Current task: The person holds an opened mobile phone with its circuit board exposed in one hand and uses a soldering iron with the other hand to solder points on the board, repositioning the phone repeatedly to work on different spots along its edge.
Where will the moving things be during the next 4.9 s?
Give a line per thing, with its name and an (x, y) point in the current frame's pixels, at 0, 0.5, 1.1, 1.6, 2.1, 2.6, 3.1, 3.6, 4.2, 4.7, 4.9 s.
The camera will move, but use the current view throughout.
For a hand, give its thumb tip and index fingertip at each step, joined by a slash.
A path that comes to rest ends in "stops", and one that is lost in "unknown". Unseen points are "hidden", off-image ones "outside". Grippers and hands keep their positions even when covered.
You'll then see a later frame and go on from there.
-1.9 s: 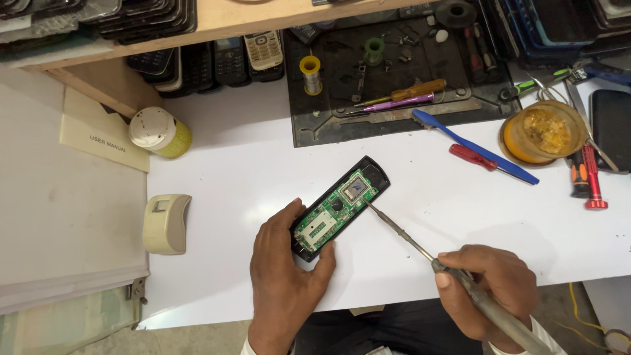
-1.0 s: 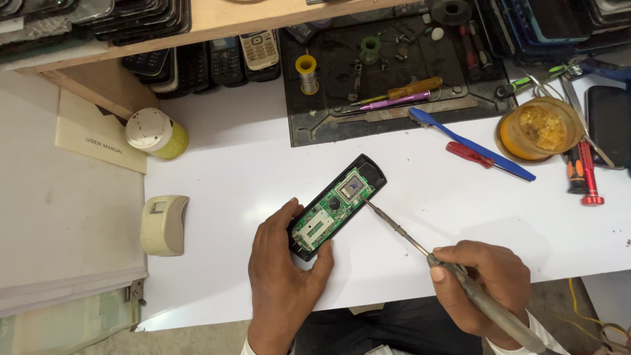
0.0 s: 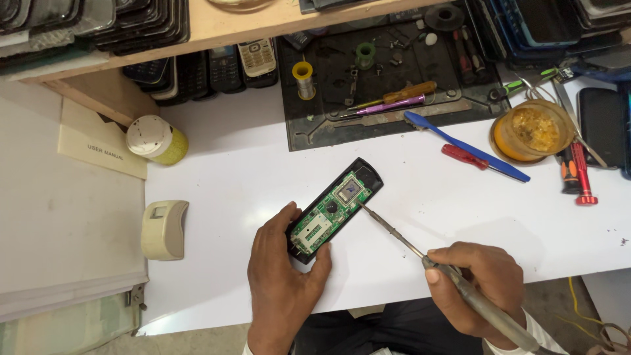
soldering iron with gray handle: (449, 275) (449, 274) (459, 267) (457, 269) (456, 269) (456, 270) (461, 260) (467, 244) (439, 290) (430, 292) (430, 292)
right hand: (431, 266)/(439, 254) (433, 265)/(439, 256) (448, 258)/(452, 248) (444, 258)/(448, 250) (444, 257)/(448, 249) (442, 258)/(445, 251) (453, 253)/(459, 241) (455, 250)/(471, 228) (427, 288)/(432, 269) (417, 292)/(423, 273) (416, 292)/(421, 273)

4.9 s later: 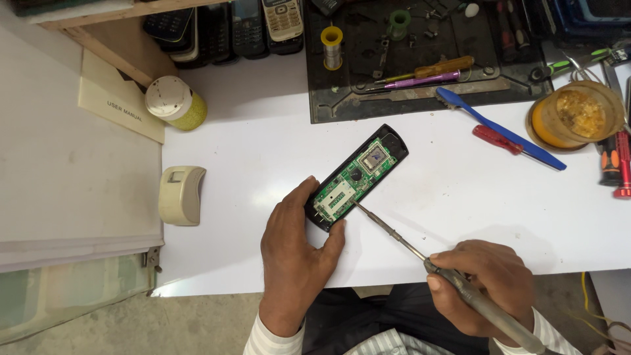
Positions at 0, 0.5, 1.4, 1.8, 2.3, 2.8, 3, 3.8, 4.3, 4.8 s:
opened black mobile phone with green circuit board: (356, 177) (356, 176) (355, 177) (356, 177) (355, 176) (355, 177) (355, 177) (327, 186) (296, 197) (335, 182)
soldering iron with gray handle: (448, 276) (447, 275) (445, 275) (447, 276) (447, 276) (447, 276) (446, 275) (476, 246) (472, 234) (483, 231)
left hand: (340, 222)/(309, 181) (341, 221)/(309, 179) (340, 221)/(309, 179) (340, 221)/(308, 179) (339, 222)/(308, 180) (340, 222)/(309, 180) (340, 221)/(309, 180) (294, 213)/(272, 173) (296, 168)/(288, 146) (350, 176)/(331, 131)
right hand: (433, 275)/(441, 257) (430, 276)/(438, 255) (431, 274)/(439, 255) (431, 274)/(440, 257) (431, 274)/(439, 257) (428, 275)/(438, 258) (429, 274)/(437, 257) (468, 252)/(488, 226) (463, 243)/(478, 218) (467, 239)/(483, 217)

